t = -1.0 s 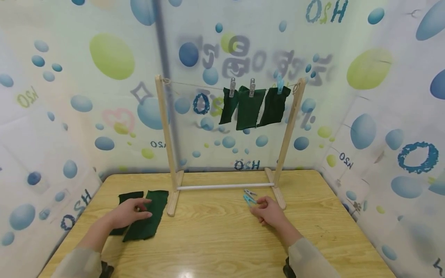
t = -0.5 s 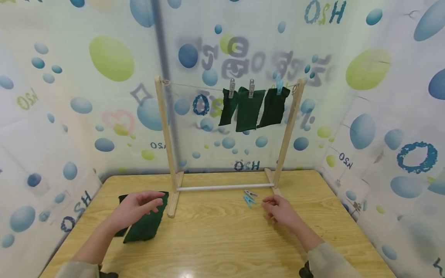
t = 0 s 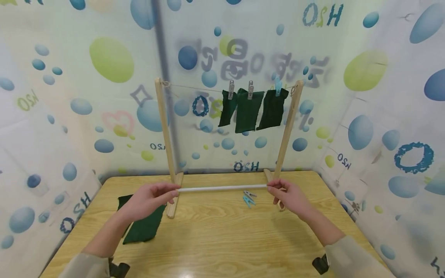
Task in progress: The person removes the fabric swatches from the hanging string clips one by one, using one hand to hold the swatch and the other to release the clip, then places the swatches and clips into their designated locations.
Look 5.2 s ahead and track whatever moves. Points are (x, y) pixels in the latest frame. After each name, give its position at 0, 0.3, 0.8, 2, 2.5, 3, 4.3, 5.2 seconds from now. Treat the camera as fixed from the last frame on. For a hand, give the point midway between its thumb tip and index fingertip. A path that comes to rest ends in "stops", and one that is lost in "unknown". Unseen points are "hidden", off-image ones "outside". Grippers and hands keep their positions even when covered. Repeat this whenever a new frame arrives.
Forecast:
small dark green fabric swatch: (227, 109) (227, 109) (227, 109) (227, 109) (227, 109) (227, 110) (208, 122) (183, 170)
gray clothespin: (231, 90) (231, 90) (231, 90) (231, 90) (232, 88) (232, 90) (251, 93) (276, 187)
left hand: (175, 191) (181, 186) (197, 165) (218, 109) (222, 99) (222, 99) (197, 109) (174, 157)
right hand: (264, 188) (262, 178) (258, 145) (229, 81) (225, 80) (226, 83) (252, 91) (277, 187)

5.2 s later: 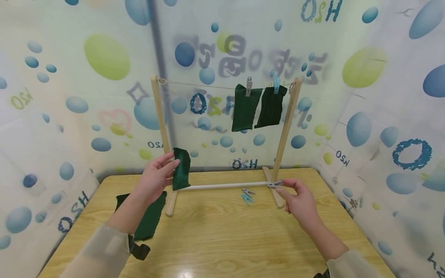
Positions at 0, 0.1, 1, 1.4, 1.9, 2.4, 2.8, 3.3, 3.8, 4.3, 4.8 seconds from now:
small dark green fabric swatch: (181, 168) (181, 172) (188, 197) (192, 209) (189, 214) stops
gray clothespin: (275, 185) (275, 189) (270, 212) (267, 210) (263, 206) (264, 205) (264, 204) (264, 204) (264, 202) (263, 197) (261, 194)
left hand: (172, 156) (172, 160) (182, 187) (188, 198) (185, 204) (183, 210) (187, 215) (184, 216) stops
right hand: (276, 184) (276, 189) (270, 211) (268, 215) (263, 211) (263, 210) (262, 210) (261, 209) (262, 207) (262, 203) (260, 197)

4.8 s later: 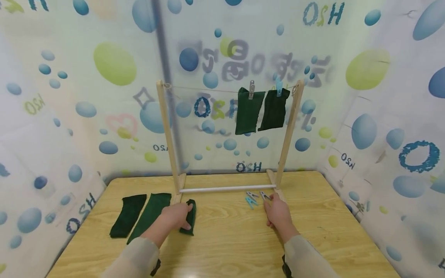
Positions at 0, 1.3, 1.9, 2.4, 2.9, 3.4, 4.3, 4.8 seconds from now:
left hand: (187, 218) (188, 218) (188, 217) (195, 206) (210, 187) (218, 167) (233, 117) (237, 106)
right hand: (264, 200) (263, 199) (263, 199) (264, 199) (267, 185) (270, 152) (252, 90) (249, 80)

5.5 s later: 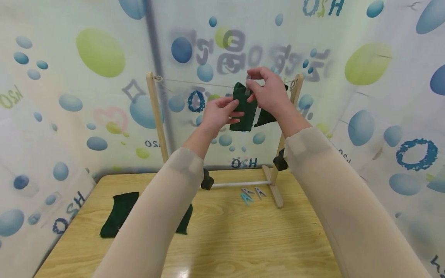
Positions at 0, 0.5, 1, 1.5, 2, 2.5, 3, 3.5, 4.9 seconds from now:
wide green fabric swatch: (243, 108) (241, 106) (242, 108) (245, 109) (229, 127) (217, 155) (209, 182) (213, 204) (210, 215)
gray clothespin: (248, 84) (248, 85) (250, 86) (254, 78) (265, 89) (276, 135) (275, 181) (274, 204) (267, 208)
left hand: (235, 99) (232, 100) (234, 100) (234, 95) (221, 109) (208, 136) (200, 163) (207, 188) (200, 209)
right hand: (244, 76) (243, 79) (247, 79) (253, 71) (263, 88) (276, 136) (276, 182) (270, 202) (267, 214)

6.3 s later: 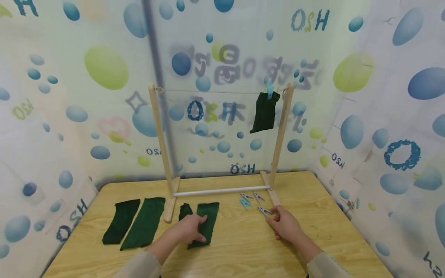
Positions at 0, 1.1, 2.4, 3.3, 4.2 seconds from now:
left hand: (203, 228) (202, 229) (202, 233) (208, 223) (231, 167)
right hand: (265, 217) (262, 211) (262, 211) (266, 209) (286, 149)

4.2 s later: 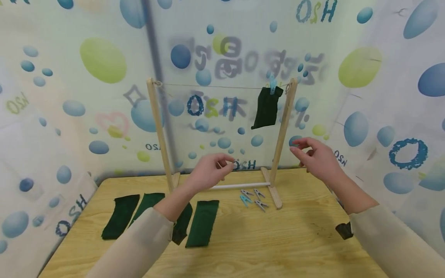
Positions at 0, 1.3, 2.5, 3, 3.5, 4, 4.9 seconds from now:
dark green fabric swatch: (267, 107) (267, 107) (265, 109) (269, 110) (266, 124) (254, 147) (241, 183)
light blue clothespin: (273, 85) (273, 85) (275, 87) (280, 82) (289, 88) (289, 117) (284, 168)
left hand: (232, 164) (256, 99) (254, 99) (258, 96) (253, 102) (242, 124) (230, 161)
right hand: (288, 146) (267, 73) (272, 81) (280, 78) (290, 83) (291, 114) (285, 165)

